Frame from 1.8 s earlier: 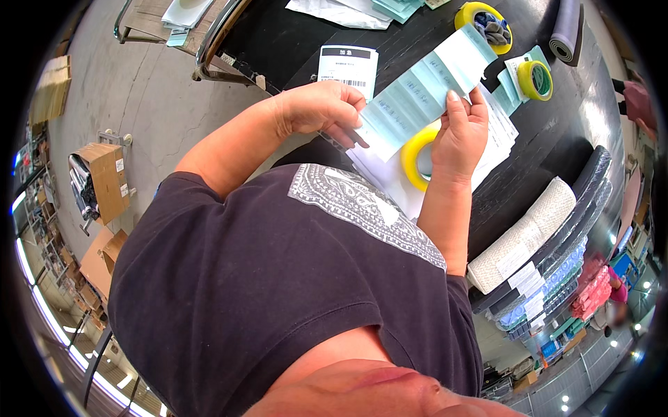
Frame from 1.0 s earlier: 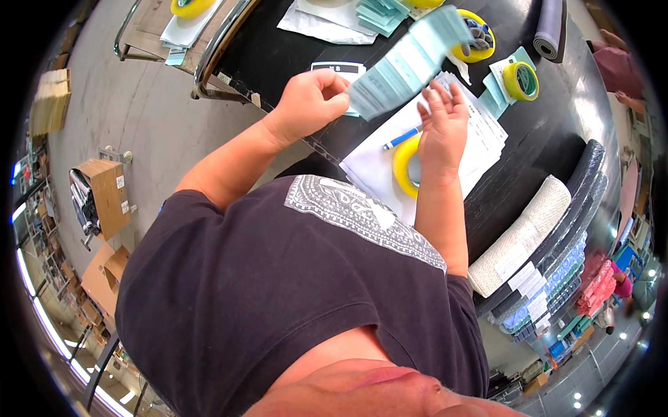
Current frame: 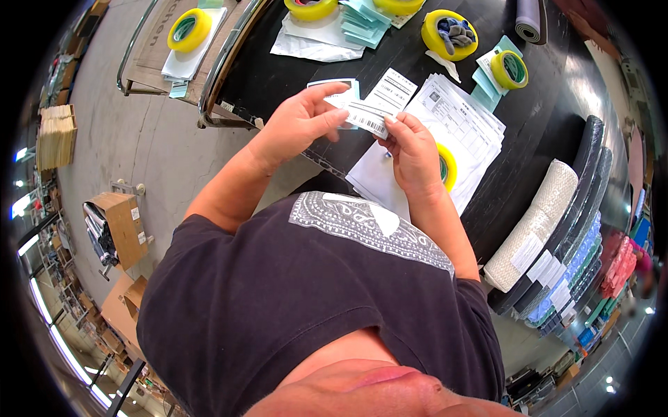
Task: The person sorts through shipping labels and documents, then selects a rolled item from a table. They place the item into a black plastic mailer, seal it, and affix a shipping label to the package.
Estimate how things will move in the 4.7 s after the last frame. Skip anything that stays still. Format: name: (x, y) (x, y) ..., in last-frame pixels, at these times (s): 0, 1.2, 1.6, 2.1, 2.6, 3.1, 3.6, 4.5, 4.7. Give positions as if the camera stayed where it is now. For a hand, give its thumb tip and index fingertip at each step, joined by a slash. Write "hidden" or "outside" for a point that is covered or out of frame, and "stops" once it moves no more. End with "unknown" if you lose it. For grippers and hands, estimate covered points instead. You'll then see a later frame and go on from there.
strip of barcode labels with light blue backing: (378, 106) (340, 81) (309, 64) (323, 44) (422, 36) outside outside (407, 80) (406, 77)
stack of white printed documents: (444, 133) (444, 133) (444, 133) (460, 143) (475, 123) (470, 122) (483, 126) (465, 116) (465, 116)
left hand: (344, 117)/(347, 90) (316, 94)/(316, 71) (286, 72)/(282, 50) (285, 37)/(281, 18) outside outside outside (385, 94)/(379, 85) (378, 83)/(375, 74)
right hand: (389, 119)/(382, 117) (397, 144)/(414, 128) (481, 156)/(497, 152) (457, 151)/(478, 138) (439, 172)/(458, 140) (429, 178)/(437, 161) (452, 145)/(442, 142) (453, 148)/(486, 143) (457, 153)/(475, 140)

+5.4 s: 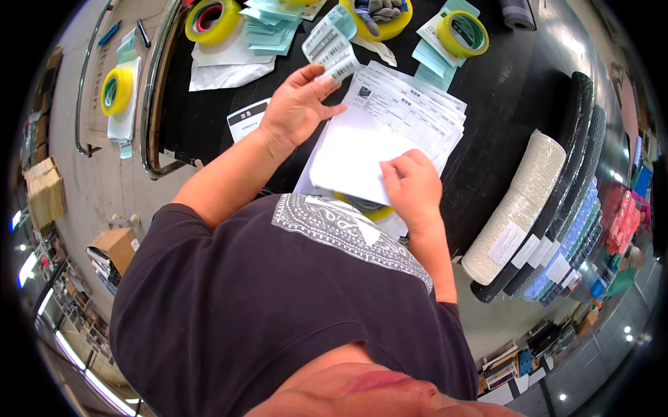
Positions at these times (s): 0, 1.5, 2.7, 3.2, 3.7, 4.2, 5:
strip of barcode labels with light blue backing: (331, 44) (346, 57) (349, 58) (359, 47) (365, 73) (347, 44) (346, 52)
left hand: (323, 79)/(320, 65) (333, 99)/(333, 82) (329, 103)/(330, 87) (329, 77)/(337, 61) (350, 112)/(348, 96) (308, 63)/(306, 44) (321, 90)/(317, 71)
right hand: (389, 165)/(395, 161) (423, 144)/(442, 127) (421, 153)/(428, 133) (419, 162)/(415, 152) (429, 146)/(449, 129) (411, 190)/(420, 164) (416, 164)/(416, 141)

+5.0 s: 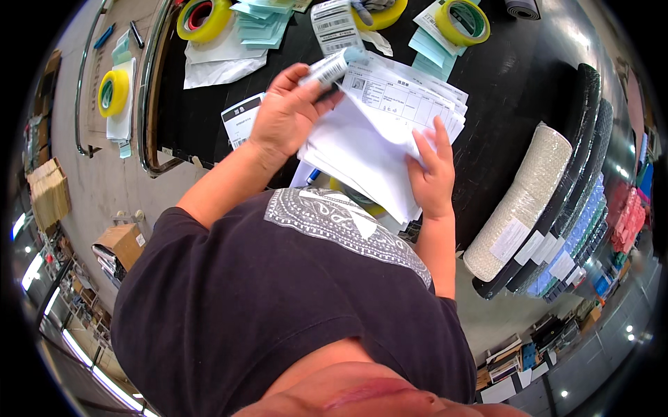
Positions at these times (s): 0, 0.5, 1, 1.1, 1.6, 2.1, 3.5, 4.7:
strip of barcode labels with light blue backing: (336, 44) (345, 58) (344, 57) (341, 56) (351, 53) (352, 75) (340, 60) (335, 68)
stack of white printed documents: (384, 130) (385, 135) (383, 133) (381, 132) (383, 136) (376, 147) (385, 140) (383, 138)
left hand: (311, 84)/(307, 65) (329, 88)/(326, 72) (327, 95)/(321, 77) (324, 92)/(318, 75) (327, 67)/(330, 45) (340, 99)/(337, 79) (343, 88)/(331, 68) (331, 94)/(320, 75)
right hand: (415, 158)/(414, 134) (420, 141)/(431, 130) (424, 138)/(442, 120) (420, 142)/(427, 126) (401, 166)/(403, 148) (382, 185)/(385, 160) (426, 147)/(422, 135) (418, 137)/(445, 117)

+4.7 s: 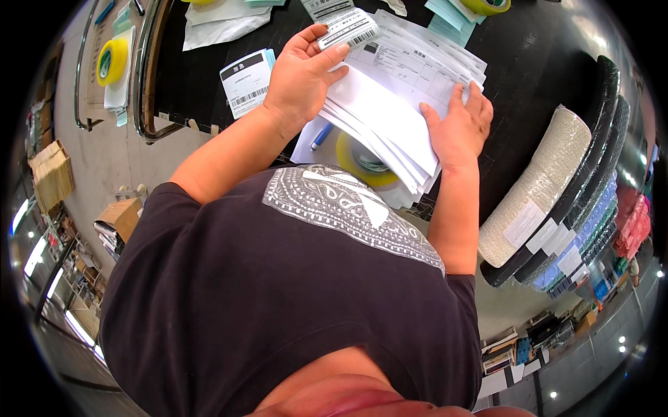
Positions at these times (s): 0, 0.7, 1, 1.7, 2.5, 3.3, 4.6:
strip of barcode labels with light blue backing: (344, 23) (364, 14) (354, 28) (329, 18) (321, 29) (317, 22) (309, 24)
left hand: (339, 48)/(328, 30) (341, 25)/(338, 2) (344, 51)/(332, 28) (319, 50)/(307, 31) (309, 63)/(300, 39) (302, 58)/(294, 34) (287, 55)/(280, 32)
right hand: (433, 104)/(462, 87) (402, 154)/(411, 133) (401, 124)/(410, 101) (390, 109)/(412, 86) (380, 134)/(391, 114) (381, 128)/(405, 106) (383, 122)/(402, 103)

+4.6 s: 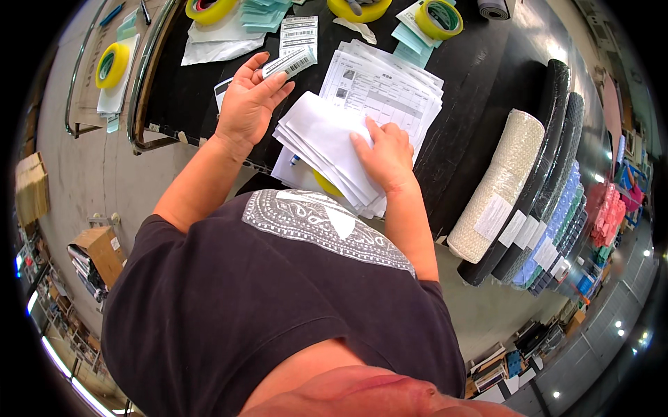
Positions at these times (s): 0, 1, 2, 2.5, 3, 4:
strip of barcode labels with light blue backing: (295, 50) (296, 49) (285, 41) (300, 71) (306, 103) (221, 39)
blue and white pen: (295, 158) (295, 158) (295, 158) (295, 158) (295, 158) (291, 132)
left hand: (277, 75)/(270, 56) (277, 71)/(270, 52) (264, 62)/(256, 40) (296, 96)/(283, 55) (298, 126)/(294, 90) (183, 30)/(177, 0)
right hand: (355, 139)/(370, 123) (354, 137)/(370, 122) (352, 166)/(379, 131) (380, 138)/(407, 112) (333, 137)/(349, 102) (309, 125)/(307, 123)

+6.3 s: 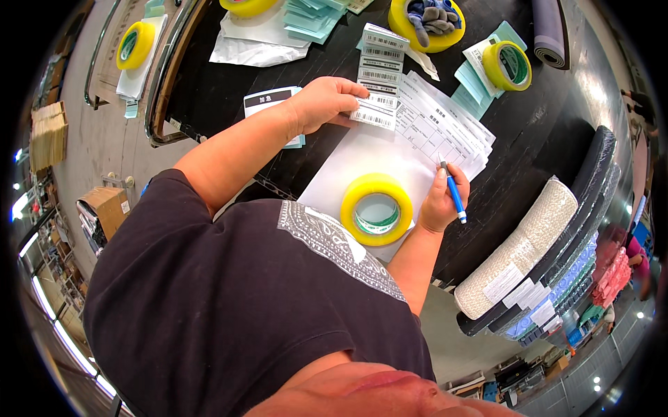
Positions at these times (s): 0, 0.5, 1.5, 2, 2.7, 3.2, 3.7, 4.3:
strip of barcode labels with light blue backing: (380, 78) (376, 77) (376, 78) (384, 86) (410, 238) (453, 311) (475, 295) (470, 297)
blue and white pen: (454, 194) (474, 207) (451, 206) (451, 195) stops
small white barcode sticker: hidden hidden hidden hidden hidden (478, 294) (534, 248) (530, 251)
left hand: (359, 103)/(367, 98) (357, 99)/(364, 92) (357, 99)/(364, 91) (363, 110)/(374, 97) (388, 232)/(427, 184) (473, 298)/(473, 288) (540, 252)/(536, 244) (532, 242)/(527, 234)
right hand: (441, 172)/(449, 166) (458, 180)/(465, 179) (440, 185)/(447, 183) (461, 191)/(468, 175) (424, 230)/(424, 222) (469, 307)/(469, 301) (492, 286)/(496, 285) (497, 280)/(501, 279)

